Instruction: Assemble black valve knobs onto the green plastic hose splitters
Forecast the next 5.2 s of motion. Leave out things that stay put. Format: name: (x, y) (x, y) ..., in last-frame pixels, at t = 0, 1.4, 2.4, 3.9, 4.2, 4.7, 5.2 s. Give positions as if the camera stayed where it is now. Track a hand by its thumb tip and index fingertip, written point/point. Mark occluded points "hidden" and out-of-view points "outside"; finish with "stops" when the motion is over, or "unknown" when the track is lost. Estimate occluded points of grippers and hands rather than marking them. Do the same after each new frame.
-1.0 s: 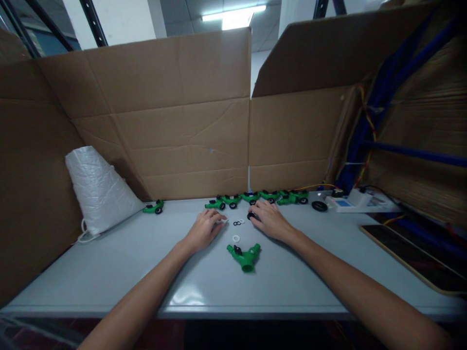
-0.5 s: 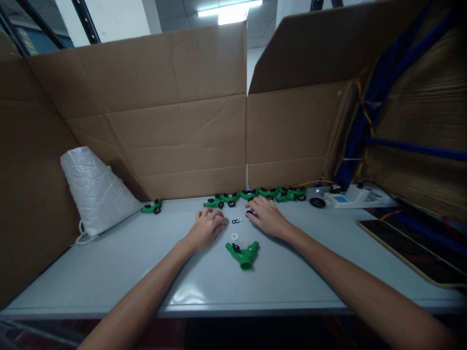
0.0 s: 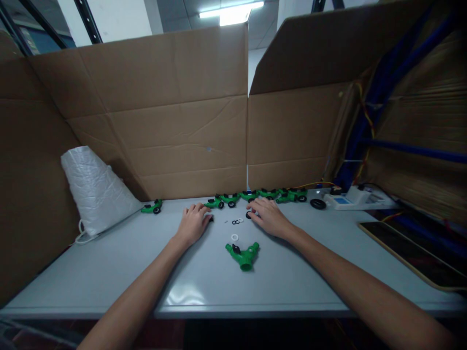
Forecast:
green Y-shaped hose splitter: (244, 258) (230, 223) (229, 226) (225, 226) stops
left hand: (212, 215)/(212, 213) (229, 219)/(229, 218) (230, 221)/(230, 216) (225, 213)/(227, 220) (226, 213)/(225, 221) (229, 217)/(227, 225) (228, 219)/(228, 222)
right hand: (250, 214)/(248, 212) (234, 224)/(232, 216) (235, 220)/(241, 229) (232, 230)/(233, 223) (233, 230)/(232, 223) (234, 232)/(237, 233) (234, 228)/(240, 237)

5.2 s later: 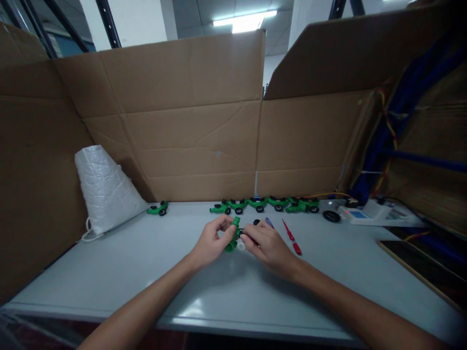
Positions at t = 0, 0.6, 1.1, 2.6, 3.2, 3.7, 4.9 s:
left hand: (236, 227)/(236, 230) (226, 224)/(230, 223) (229, 221)/(233, 223) (232, 221)/(231, 228) (233, 225)/(233, 227) (235, 225)/(234, 225) (225, 215)/(227, 221)
right hand: (243, 237)/(248, 247) (238, 230)/(241, 244) (240, 230)/(246, 238) (239, 238)/(233, 231) (238, 234)/(242, 238) (238, 232)/(243, 238) (243, 231)/(241, 229)

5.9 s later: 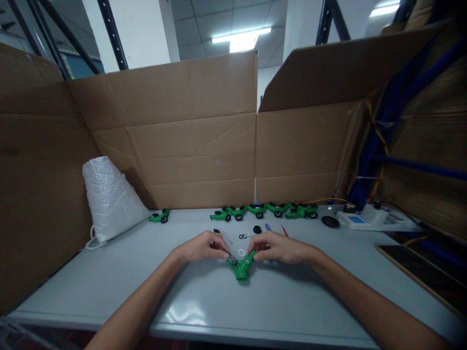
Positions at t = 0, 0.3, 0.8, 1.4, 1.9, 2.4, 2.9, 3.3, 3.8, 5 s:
black valve knob: (217, 231) (217, 231) (217, 231) (221, 229) (223, 233) (223, 232) (224, 232) (228, 230) (241, 238) (246, 227)
left hand: (231, 260)/(233, 258) (230, 262)/(233, 260) (220, 231)/(222, 228) (221, 232)/(222, 228) (226, 236)/(222, 236) (225, 236)/(221, 239) (224, 232)/(221, 235) (226, 229)/(226, 233) (239, 242)/(239, 240) (255, 291)/(244, 267)
right hand: (255, 261)/(251, 259) (254, 261)/(251, 262) (253, 230)/(255, 237) (253, 231)/(250, 233) (251, 238)/(246, 238) (255, 250)/(239, 253) (253, 247)/(243, 251) (247, 245)/(240, 247) (242, 243)/(245, 246) (250, 227)/(249, 241)

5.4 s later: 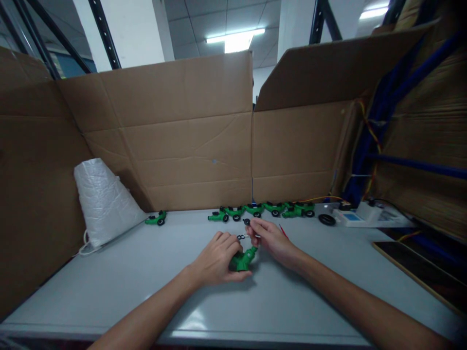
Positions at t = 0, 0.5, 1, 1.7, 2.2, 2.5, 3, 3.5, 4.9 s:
green Y-shaped hose splitter: (242, 261) (223, 230) (230, 236) (232, 239) (235, 245) (231, 240) (233, 243) stops
black valve knob: (247, 222) (246, 221) (238, 232) (242, 233) (243, 233) (241, 234) stops
left hand: (251, 278)/(242, 257) (236, 241)/(221, 233) (240, 246)/(231, 234) (242, 245)/(240, 228) (237, 238)/(235, 236) (233, 233)/(233, 234) (234, 236)/(230, 239) stops
right hand: (251, 222)/(251, 234) (249, 224)/(251, 234) (241, 237)/(246, 246) (243, 239)/(248, 248) (243, 238)/(252, 248) (241, 239)/(250, 250) (240, 242)/(248, 251) (241, 239)/(248, 251) (243, 239)/(247, 247)

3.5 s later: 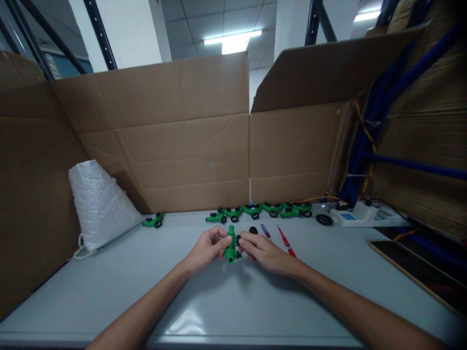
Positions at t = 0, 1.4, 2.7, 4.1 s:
green Y-shaped hose splitter: (231, 246) (231, 246) (231, 261) (234, 253)
left hand: (232, 238)/(227, 243) (231, 235)/(227, 244) (235, 241)/(238, 261) (236, 242)/(230, 248)
right hand: (238, 241)/(246, 253) (241, 240)/(245, 248) (243, 251)/(245, 259) (241, 235)/(245, 248)

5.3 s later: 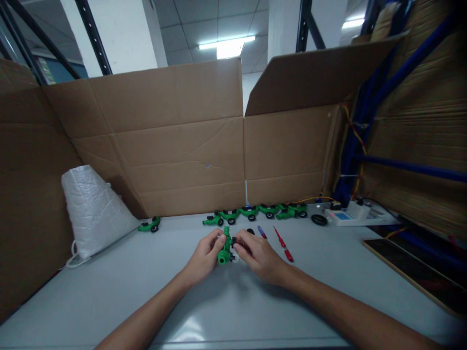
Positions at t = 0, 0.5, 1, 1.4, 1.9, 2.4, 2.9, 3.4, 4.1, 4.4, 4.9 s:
left hand: (226, 236)/(224, 246) (227, 238)/(223, 248) (228, 240)/(230, 237) (228, 241)/(232, 234) (230, 242)/(235, 235) (232, 244)/(238, 237) (232, 240)/(235, 247) (229, 236)/(229, 250) (227, 241)/(226, 250) (228, 240)/(225, 248) (229, 239)/(234, 237)
right hand: (237, 246)/(241, 251) (236, 243)/(239, 248) (237, 240)/(237, 243) (237, 237)/(241, 249) (238, 234)/(244, 249) (239, 238)/(245, 245) (237, 243)/(243, 243) (236, 248)/(240, 254) (233, 239)/(241, 263) (233, 235)/(239, 261) (234, 234)/(240, 251)

